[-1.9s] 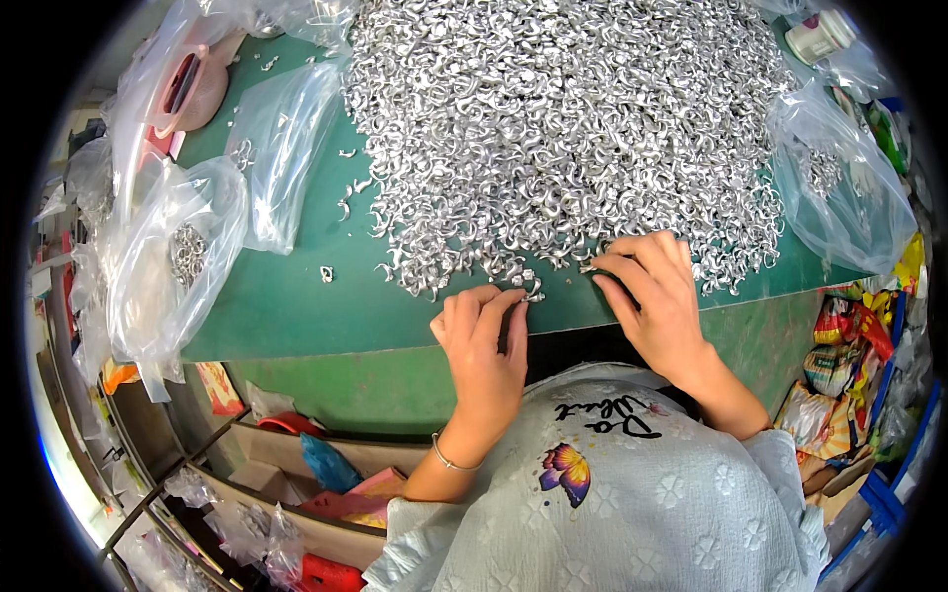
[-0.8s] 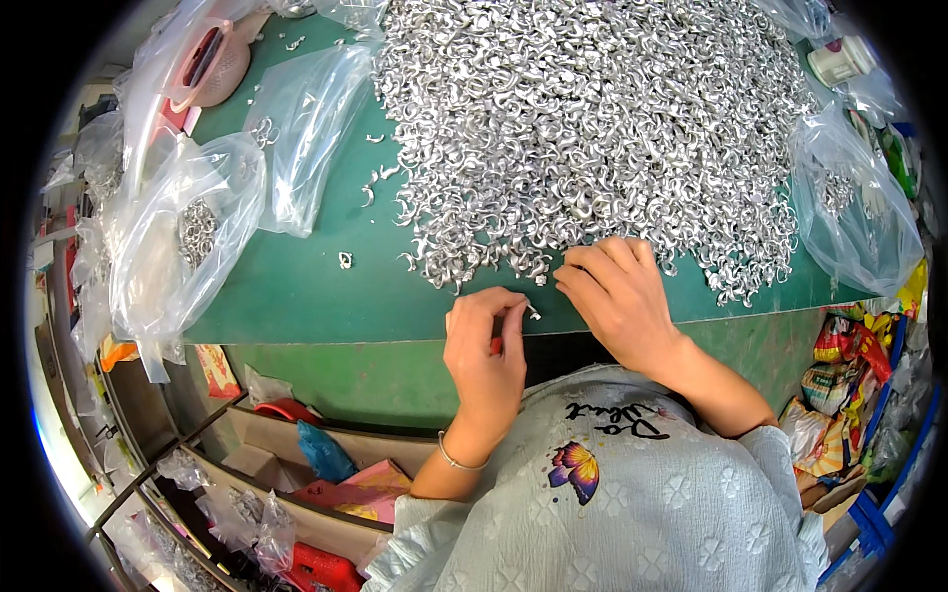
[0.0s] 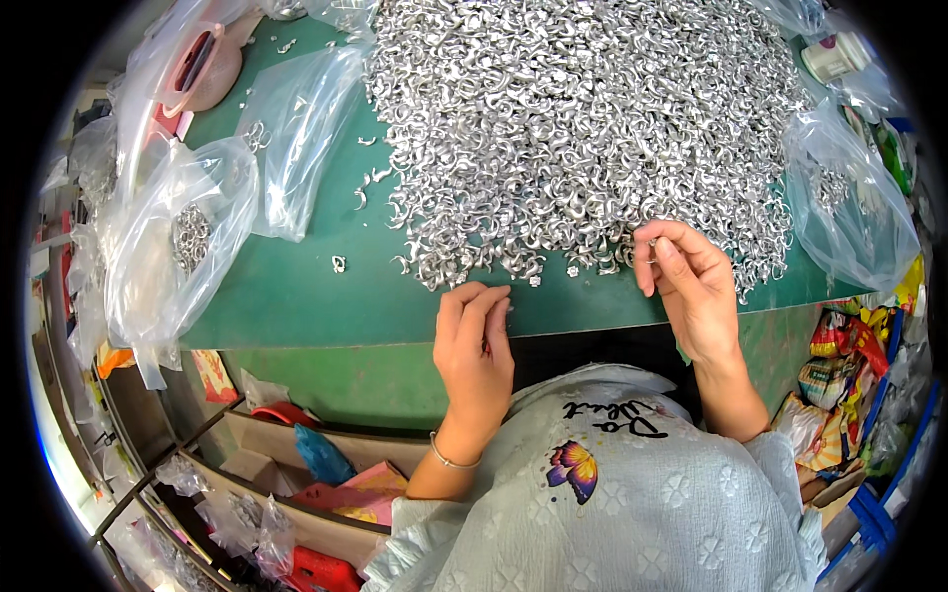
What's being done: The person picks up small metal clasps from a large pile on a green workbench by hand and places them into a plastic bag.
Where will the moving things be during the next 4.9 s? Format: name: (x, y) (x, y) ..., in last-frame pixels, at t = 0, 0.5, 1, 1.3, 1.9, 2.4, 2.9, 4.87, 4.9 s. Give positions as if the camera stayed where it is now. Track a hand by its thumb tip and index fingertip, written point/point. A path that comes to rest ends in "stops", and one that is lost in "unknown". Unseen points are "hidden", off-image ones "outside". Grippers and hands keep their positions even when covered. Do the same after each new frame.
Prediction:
left hand: (498, 303)/(503, 290) (488, 315)/(496, 290) (476, 312)/(471, 296) (432, 315)/(423, 302) (431, 301)/(413, 267) (446, 298)/(431, 277) (443, 300)/(428, 277) (442, 304)/(428, 285) (442, 304)/(428, 285)
right hand: (656, 243)/(635, 232) (532, 318)/(515, 297) (485, 268)/(453, 253) (512, 266)/(486, 251) (527, 252)/(515, 235) (480, 299)/(470, 281) (477, 293)/(471, 271) (475, 277)/(454, 258) (475, 278)/(453, 258)

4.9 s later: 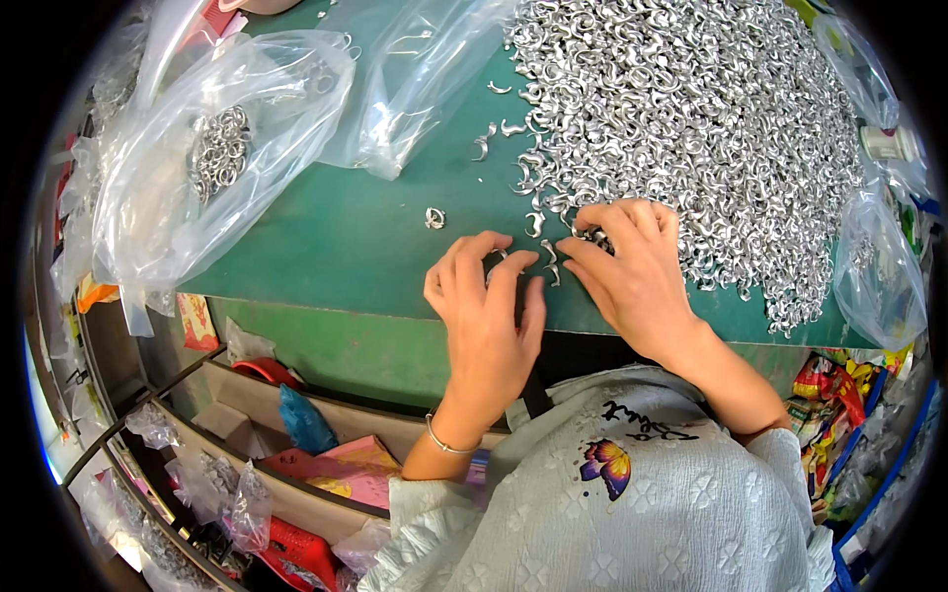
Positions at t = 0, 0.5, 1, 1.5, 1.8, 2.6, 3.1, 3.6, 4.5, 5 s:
left hand: (535, 286)/(533, 264) (529, 283)/(519, 248) (485, 275)/(471, 237) (568, 249)/(576, 224) (545, 239)/(550, 224) (504, 266)/(530, 235) (466, 173)/(451, 130) (533, 229)/(531, 176) (590, 281)/(592, 248) (593, 267)/(594, 251)
right hand: (584, 267)/(570, 241) (591, 273)/(585, 254) (626, 248)/(630, 234) (643, 234)/(628, 235) (611, 263)/(613, 246) (566, 228)/(552, 193) (628, 215)/(623, 196) (613, 274)/(605, 238) (683, 263)/(690, 252) (645, 284)/(653, 274)

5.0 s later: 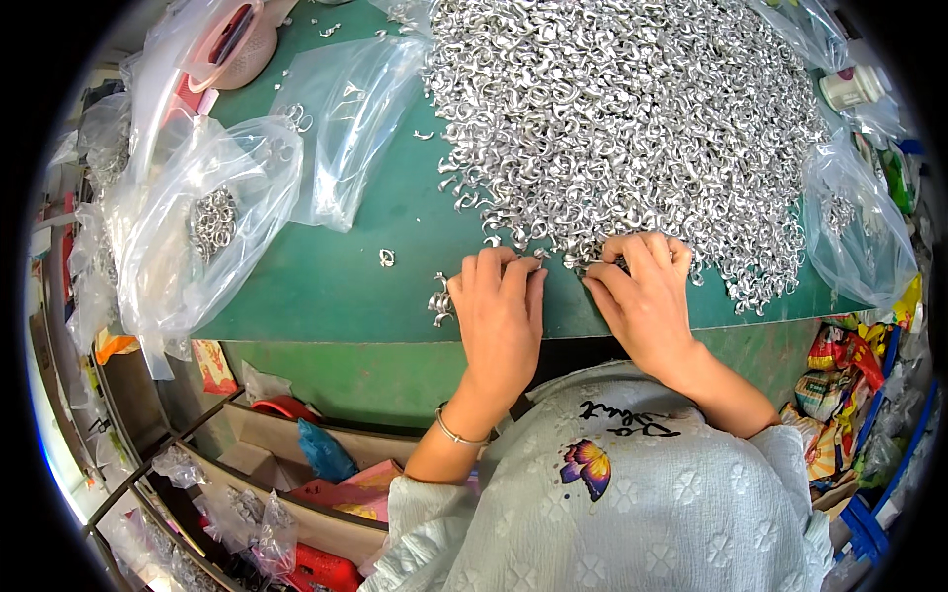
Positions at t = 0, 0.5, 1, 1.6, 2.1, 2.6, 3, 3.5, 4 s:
small bunch of silver metal clasps: (441, 300) (441, 300) (449, 292) (436, 294) (436, 294) hidden hidden hidden (285, 293)
left hand: (538, 278)/(534, 263) (509, 304)/(505, 295) (488, 297)/(479, 282) (460, 319)/(419, 287) (457, 315)/(421, 286) (447, 331)/(492, 330) (453, 319)/(485, 315) (495, 344)/(514, 380) (293, 255)/(303, 266)
right hand: (591, 286)/(596, 275) (573, 291)/(575, 278) (549, 285)/(549, 266) (538, 282)/(536, 268) (517, 287)/(495, 260) (468, 340)/(428, 308) (493, 387)/(456, 363) (537, 320)/(523, 308) (554, 303)/(544, 290)

